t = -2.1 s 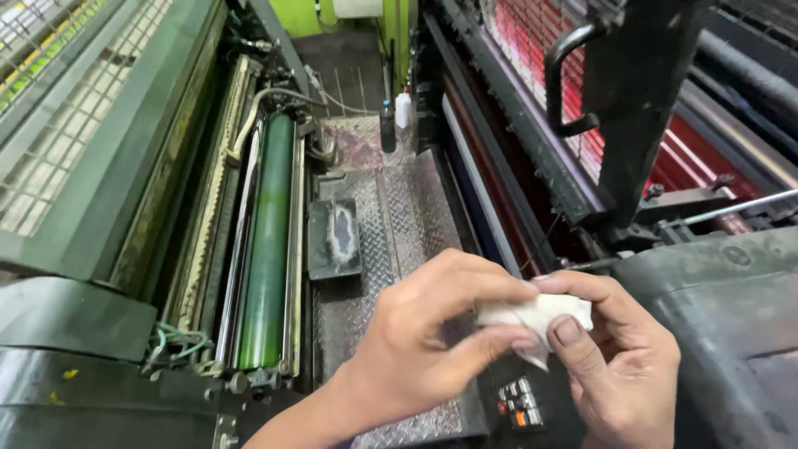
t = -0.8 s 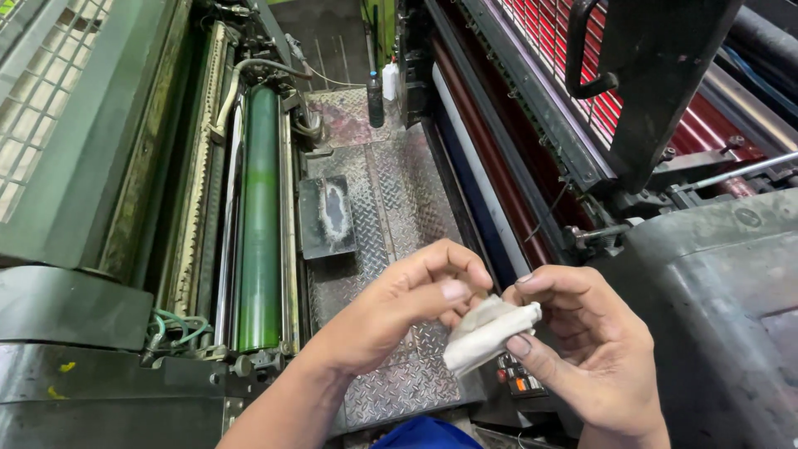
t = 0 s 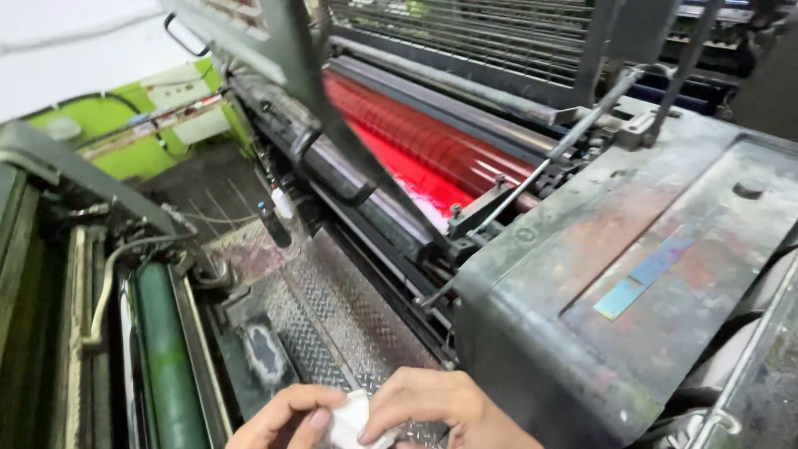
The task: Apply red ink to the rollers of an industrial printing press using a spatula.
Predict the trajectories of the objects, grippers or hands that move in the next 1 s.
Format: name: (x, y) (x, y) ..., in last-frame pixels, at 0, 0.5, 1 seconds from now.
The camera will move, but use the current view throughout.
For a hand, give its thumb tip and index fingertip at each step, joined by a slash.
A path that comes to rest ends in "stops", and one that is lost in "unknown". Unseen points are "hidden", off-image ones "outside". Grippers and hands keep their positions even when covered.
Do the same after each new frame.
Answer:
white cloth rag: (354, 424) (373, 435) (391, 447)
right hand: outside/(374, 435) (404, 429)/(388, 417) outside/(412, 447)

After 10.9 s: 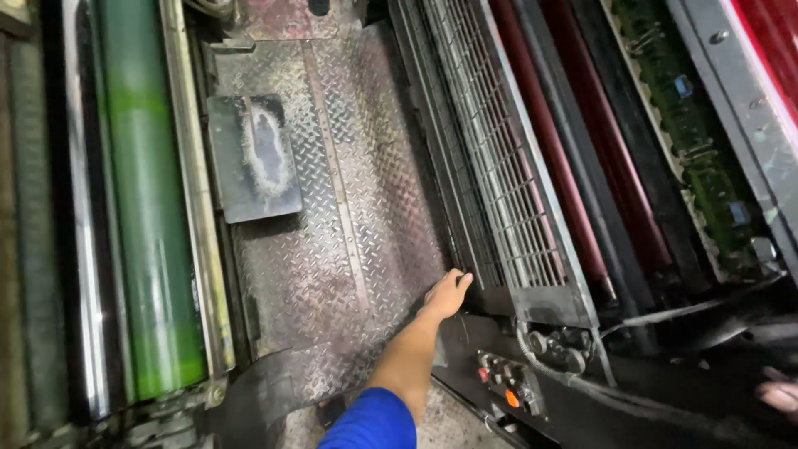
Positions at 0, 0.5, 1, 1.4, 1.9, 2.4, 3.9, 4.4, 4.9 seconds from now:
metal safety guard with grille: (493, 162) (556, 151) (556, 151) (556, 151) hidden hidden hidden hidden hidden
left hand: (469, 276)/(462, 277) (387, 321)/(372, 312) (357, 299)/(349, 290) (380, 197)/(369, 192) (283, 197)/(266, 180) (291, 55)/(290, 47) outside outside unknown

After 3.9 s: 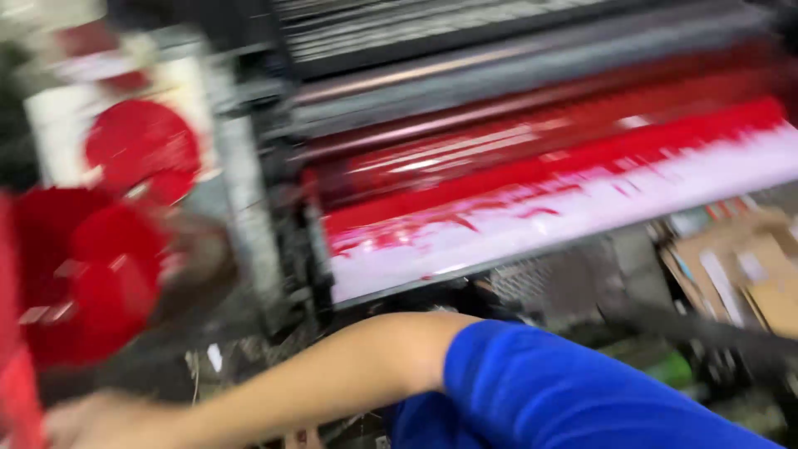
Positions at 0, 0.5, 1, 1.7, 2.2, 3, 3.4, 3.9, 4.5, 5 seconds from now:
red ink spatula: (12, 355) (215, 280) (456, 179) (411, 142) (326, 177) (210, 226) (179, 197) (129, 194) (124, 222) (410, 165)
left hand: (316, 424)/(319, 418) (316, 376)/(314, 374) unknown
right hand: outside (319, 309)/(307, 290) (502, 224)/(495, 238) (486, 123)/(467, 117) (119, 190)/(88, 179) (239, 162)/(254, 165) (264, 180)/(288, 200) (233, 192)/(250, 187) (231, 227)/(236, 200) (467, 156)/(471, 135)

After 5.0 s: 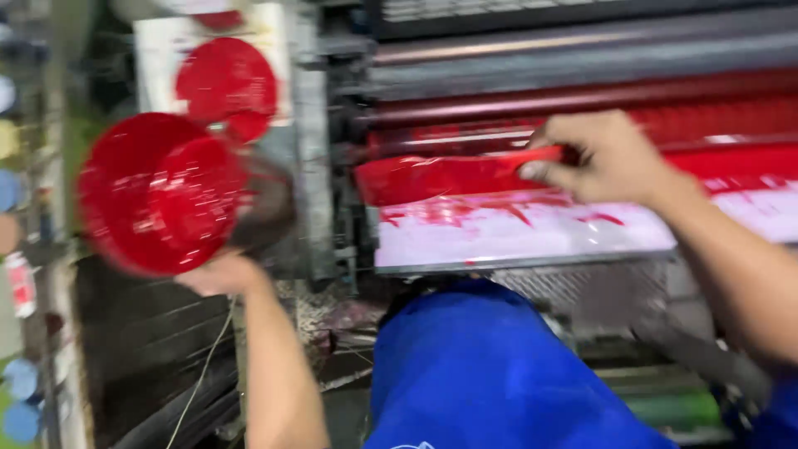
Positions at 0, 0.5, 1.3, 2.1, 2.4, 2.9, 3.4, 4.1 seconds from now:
red ink spatula: (464, 173) (568, 148) (600, 144) (609, 150) (620, 142) (664, 154) (480, 121) (162, 194)
left hand: (193, 249)/(186, 255) (180, 268)/(163, 267) (180, 265)/(164, 271) (175, 264)/(159, 274) (175, 264)/(157, 273) (195, 250)/(181, 261) (203, 251)/(195, 260) (227, 251)/(214, 235)
right hand: (526, 176)/(534, 155) (606, 123)/(608, 103) (666, 116)/(657, 96) (687, 109)/(671, 97) (720, 107)/(708, 90) (736, 170)/(732, 157) (558, 125)/(561, 105) (169, 161)/(163, 147)

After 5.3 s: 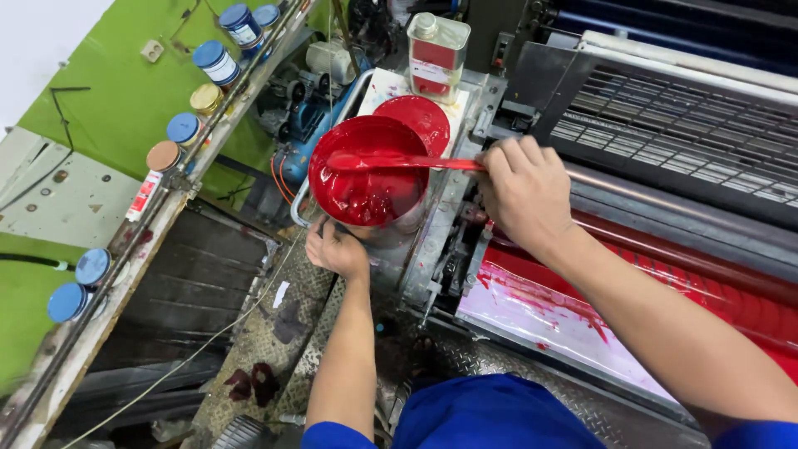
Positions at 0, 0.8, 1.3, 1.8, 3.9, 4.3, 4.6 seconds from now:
red ink spatula: (401, 162) (394, 175) (416, 161) (614, 282) hidden (670, 361) (694, 269)
left hand: (334, 225)/(334, 216) (331, 224)/(329, 216) (332, 220)/(326, 217) (338, 220)/(325, 216) (313, 244)/(302, 232) (295, 251)/(298, 233) (330, 237)/(310, 235)
right hand: (473, 178)/(486, 168) (454, 212)/(468, 207) (489, 208)/(492, 216) (676, 287)/(683, 276) unknown

